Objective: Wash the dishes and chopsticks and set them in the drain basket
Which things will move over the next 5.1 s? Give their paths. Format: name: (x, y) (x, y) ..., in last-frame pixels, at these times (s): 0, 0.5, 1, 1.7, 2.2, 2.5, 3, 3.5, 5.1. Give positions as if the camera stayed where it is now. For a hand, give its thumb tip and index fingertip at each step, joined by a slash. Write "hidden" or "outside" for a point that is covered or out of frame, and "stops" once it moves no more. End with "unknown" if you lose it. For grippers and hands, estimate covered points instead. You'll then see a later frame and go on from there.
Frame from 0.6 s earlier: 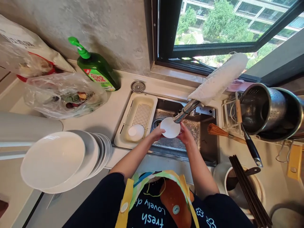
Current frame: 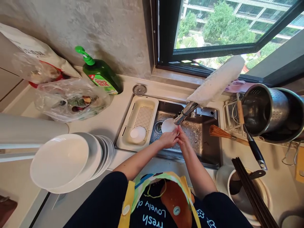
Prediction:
small white bowl: (169, 127) (172, 130) (173, 131) (176, 132) (166, 136) (158, 140) (185, 145) (190, 145) (137, 131)
wide white bowl: (60, 160) (60, 160) (60, 160) (60, 160) (64, 161) (55, 159) (150, 147) (166, 141) (169, 135)
left hand: (178, 139)/(178, 131) (174, 145)/(175, 138) (170, 146)/(175, 140) (101, 141)/(112, 131) (63, 143)/(58, 143) (46, 167)/(63, 152) (139, 158)/(144, 143) (158, 147)/(161, 134) (164, 138)/(163, 132)
right hand: (178, 125)/(176, 124) (178, 128)/(175, 128) (178, 128)/(175, 127) (180, 133)/(180, 130) unknown

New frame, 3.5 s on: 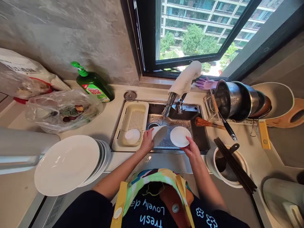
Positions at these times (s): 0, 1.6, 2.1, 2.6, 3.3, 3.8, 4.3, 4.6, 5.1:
small white bowl: (181, 136) (132, 133) stops
wide white bowl: (159, 135) (162, 132) (166, 133) (164, 129) (169, 130) (168, 130) (158, 124) (161, 126) (166, 123)
left hand: (152, 142)/(154, 130) (158, 134)/(156, 130) (159, 135)/(160, 127) (172, 138)/(173, 133) (167, 132)/(169, 130) unknown
right hand: (185, 136)/(186, 134) (126, 142)/(124, 142) (175, 129)/(171, 129) (174, 130)/(171, 127) (177, 130)/(172, 128) (176, 128)/(172, 126) unknown

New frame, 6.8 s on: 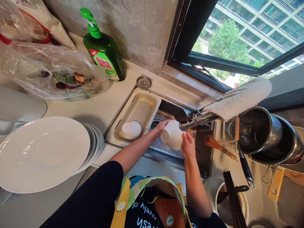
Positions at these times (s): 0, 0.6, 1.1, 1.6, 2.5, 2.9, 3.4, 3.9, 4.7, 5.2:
wide white bowl: (172, 134) (173, 131) (172, 132) (170, 125) (171, 137) (176, 139) (172, 134) stops
large white plate: (44, 154) (44, 154) (44, 154) (44, 154) (44, 154) (44, 154) (44, 154) (44, 154) (47, 156) (78, 139)
left hand: (169, 120)/(173, 121) (165, 125)/(168, 123) (174, 122)/(176, 120) (164, 135)/(170, 124) (177, 141)/(179, 131) (172, 142)/(175, 137) (160, 152)/(167, 150) (102, 130)/(113, 123) (49, 128)/(53, 126) (50, 124)/(74, 120)
right hand: (184, 133)/(181, 135) (181, 130)/(179, 129) (176, 128)/(175, 130) unknown

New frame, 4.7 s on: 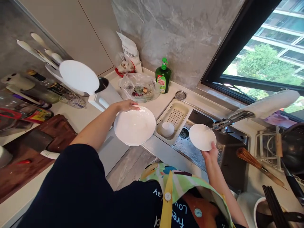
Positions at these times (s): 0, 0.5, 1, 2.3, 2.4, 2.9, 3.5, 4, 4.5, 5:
wide white bowl: (202, 137) (203, 137) (207, 135) (215, 141) (216, 141) (223, 153) (170, 123) (168, 127) stops
large white plate: (135, 125) (155, 117) (180, 131) (195, 136) (195, 136) (197, 136) stops
left hand: (141, 110)/(138, 111) (149, 106)/(151, 109) (174, 128)/(174, 126) (191, 136)/(189, 131) (192, 136)/(189, 131) (191, 137)/(189, 132) (190, 140)/(189, 135) (193, 140)/(192, 134) (189, 134)/(192, 136) (192, 136)/(190, 132)
right hand: (212, 141)/(209, 137) (213, 141)/(210, 137) (220, 140)/(215, 135) (224, 145)/(229, 138) (226, 147)/(231, 139) (234, 162)/(236, 146) (169, 125)/(165, 120) (163, 131)/(161, 128) (186, 136)/(183, 133) (215, 140)/(216, 137)

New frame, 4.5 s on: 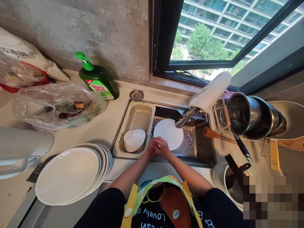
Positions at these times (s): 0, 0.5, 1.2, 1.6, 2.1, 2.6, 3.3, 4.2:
left hand: (159, 138)/(163, 138) (162, 140)/(160, 134) (180, 141)/(182, 134) unknown
right hand: (155, 144)/(150, 143) (183, 133)/(184, 130) (182, 138)/(179, 135) (183, 139)/(179, 135) (184, 140)/(179, 137) (183, 140)/(178, 137) (170, 136)/(173, 131) (175, 130)/(173, 130)

